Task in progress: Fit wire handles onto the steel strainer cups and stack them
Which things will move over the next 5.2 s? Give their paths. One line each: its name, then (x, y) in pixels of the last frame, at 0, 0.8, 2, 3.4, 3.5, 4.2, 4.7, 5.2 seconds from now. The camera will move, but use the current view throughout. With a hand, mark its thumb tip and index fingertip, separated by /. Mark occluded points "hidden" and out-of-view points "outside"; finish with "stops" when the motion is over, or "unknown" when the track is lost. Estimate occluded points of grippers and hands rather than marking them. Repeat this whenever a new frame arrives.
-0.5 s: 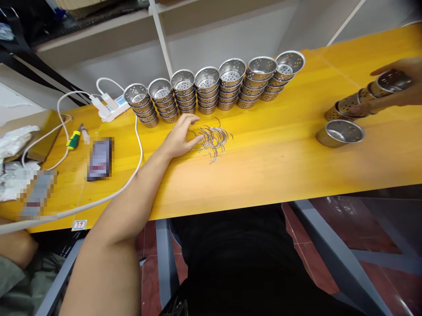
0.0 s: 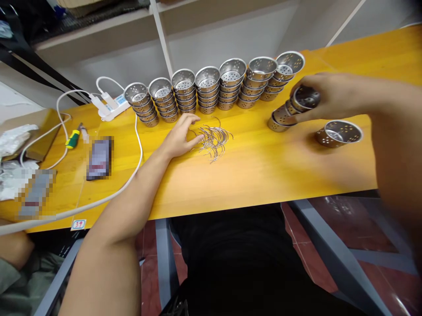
steel strainer cup: (304, 97) (229, 118) (266, 118) stops
steel strainer cup: (293, 107) (219, 121) (197, 121) (203, 123) (208, 119) (302, 86) (292, 90) (292, 90)
steel strainer cup: (284, 115) (213, 125) (189, 125) (195, 129) (196, 127) (196, 125) (198, 124) (200, 124)
steel strainer cup: (276, 123) (206, 128) (184, 129) (189, 132) (190, 131) (187, 129) (188, 129) (190, 131)
left hand: (202, 137)/(201, 121) (211, 144)/(204, 107) (202, 135)/(196, 111) (209, 142)/(202, 114) (209, 143)/(201, 111) (206, 141)/(194, 109) (206, 143)/(194, 108) (208, 141)/(200, 108)
right hand: (286, 122)/(291, 101) (216, 142)/(210, 111) (197, 126)/(208, 130) (200, 142)/(197, 112) (204, 133)/(204, 105) (305, 48)/(314, 79) (318, 55)/(325, 36) (196, 144)/(197, 134)

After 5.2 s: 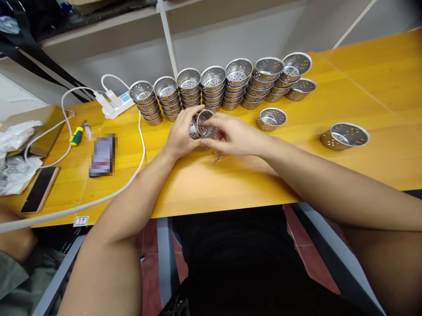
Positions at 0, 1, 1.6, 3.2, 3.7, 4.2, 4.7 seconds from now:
steel strainer cup: (205, 123) (204, 130) (202, 136) hidden (317, 68) (304, 82) (303, 82)
steel strainer cup: (194, 130) (191, 137) (188, 141) (190, 131) (193, 130) (197, 127) (198, 121)
left hand: (213, 140)/(205, 106) (210, 136)/(209, 126) (203, 144)/(205, 129) (181, 106)/(198, 123) (199, 124)/(197, 117) (209, 148)/(202, 115) (209, 140)/(200, 109)
right hand: (201, 143)/(201, 133) (215, 141)/(215, 137) (221, 140)/(221, 136) unknown

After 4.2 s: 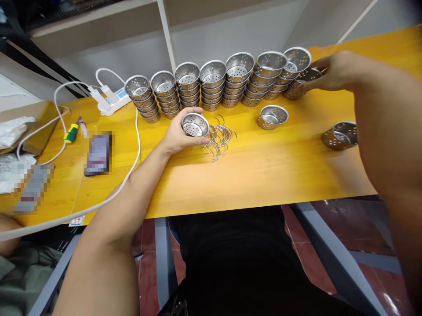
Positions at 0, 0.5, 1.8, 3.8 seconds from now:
steel strainer cup: (195, 126) (196, 118) (192, 116) (314, 66)
left hand: (207, 147)/(201, 112) (208, 139)/(198, 106) (205, 133)/(192, 106) (204, 135)/(205, 119)
right hand: (297, 69)/(309, 77) (238, 112)/(229, 106) (211, 121)/(218, 113) (315, 45)/(320, 83)

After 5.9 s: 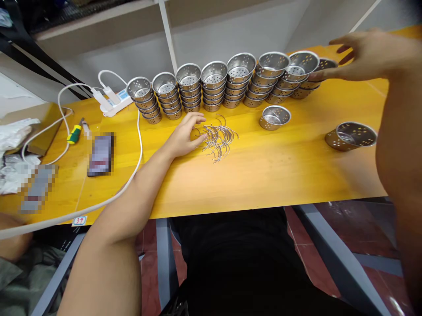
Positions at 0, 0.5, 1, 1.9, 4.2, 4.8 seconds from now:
steel strainer cup: (274, 118) (267, 117) (203, 131) (204, 129) (335, 50) (332, 58)
left hand: (205, 136)/(206, 123) (202, 133)/(206, 121) (214, 145)/(208, 111) (208, 137)/(212, 112) (209, 135)/(208, 117) (208, 136)/(209, 117)
right hand: (307, 84)/(330, 47) (277, 132)/(274, 127) (213, 145)/(202, 142) (203, 129)/(217, 138) (317, 61)/(339, 44) unknown

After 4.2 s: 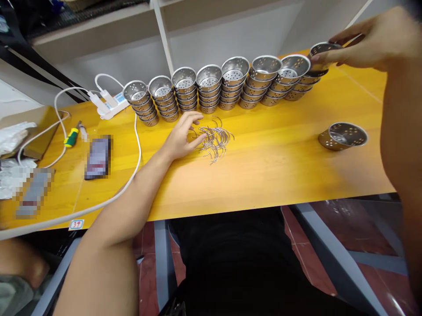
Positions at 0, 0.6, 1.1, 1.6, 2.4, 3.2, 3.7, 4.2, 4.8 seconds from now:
steel strainer cup: (323, 54) (319, 62) stops
steel strainer cup: (343, 137) (343, 137) (341, 139) (219, 122) (194, 125) (178, 115) (219, 100) (281, 72) (325, 51)
left hand: (205, 137)/(205, 119) (205, 138)/(205, 119) (204, 137)/(204, 118) (215, 153)/(210, 111) (202, 130)/(199, 111) (192, 124)/(176, 106) (202, 136)/(196, 111) (203, 134)/(201, 120) (198, 132)/(197, 120)

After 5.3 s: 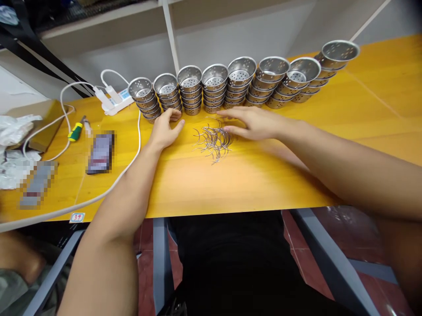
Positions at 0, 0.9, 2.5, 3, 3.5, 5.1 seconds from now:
steel strainer cup: (303, 71) (303, 71) (303, 71) (293, 56) (292, 53) (292, 53)
steel strainer cup: (330, 62) (330, 62) (330, 62) (330, 62) (326, 57) (317, 45)
steel strainer cup: (302, 97) (302, 97) (302, 97) (302, 97) (296, 88) (293, 79)
steel strainer cup: (312, 89) (312, 89) (312, 89) (312, 89) (306, 78) (301, 70)
steel strainer cup: (321, 78) (321, 78) (321, 78) (321, 78) (315, 69) (309, 60)
steel strainer cup: (339, 53) (339, 53) (339, 53) (339, 53) (335, 47) (322, 36)
steel strainer cup: (141, 89) (139, 89) (132, 84) (132, 84) (132, 84) hidden
stack of steel strainer cups: (284, 93) (284, 93) (284, 93) (278, 77) stops
left hand: (183, 123)/(181, 116) (167, 118)/(164, 123) (165, 119)/(165, 119) (166, 120)/(166, 119) (165, 120)/(161, 115) unknown
right hand: (222, 130)/(214, 115) (193, 119)/(186, 112) (254, 108)/(248, 105) (269, 104)/(268, 97) (291, 99)/(289, 97) (231, 125)/(227, 124)

